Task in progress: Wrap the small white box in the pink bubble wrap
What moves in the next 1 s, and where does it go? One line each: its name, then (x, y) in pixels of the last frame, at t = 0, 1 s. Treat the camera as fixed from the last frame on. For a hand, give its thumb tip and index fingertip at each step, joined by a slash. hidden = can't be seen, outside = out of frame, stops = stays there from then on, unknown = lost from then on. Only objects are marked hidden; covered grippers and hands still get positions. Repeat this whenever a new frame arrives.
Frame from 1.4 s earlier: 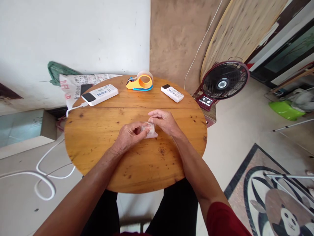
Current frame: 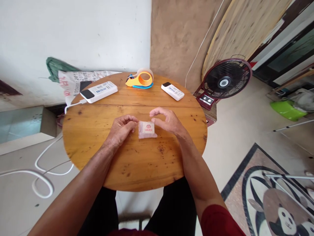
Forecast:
left hand: (137, 124)/(137, 122) (145, 126)/(140, 130)
right hand: (152, 120)/(151, 116) (150, 113)/(149, 107)

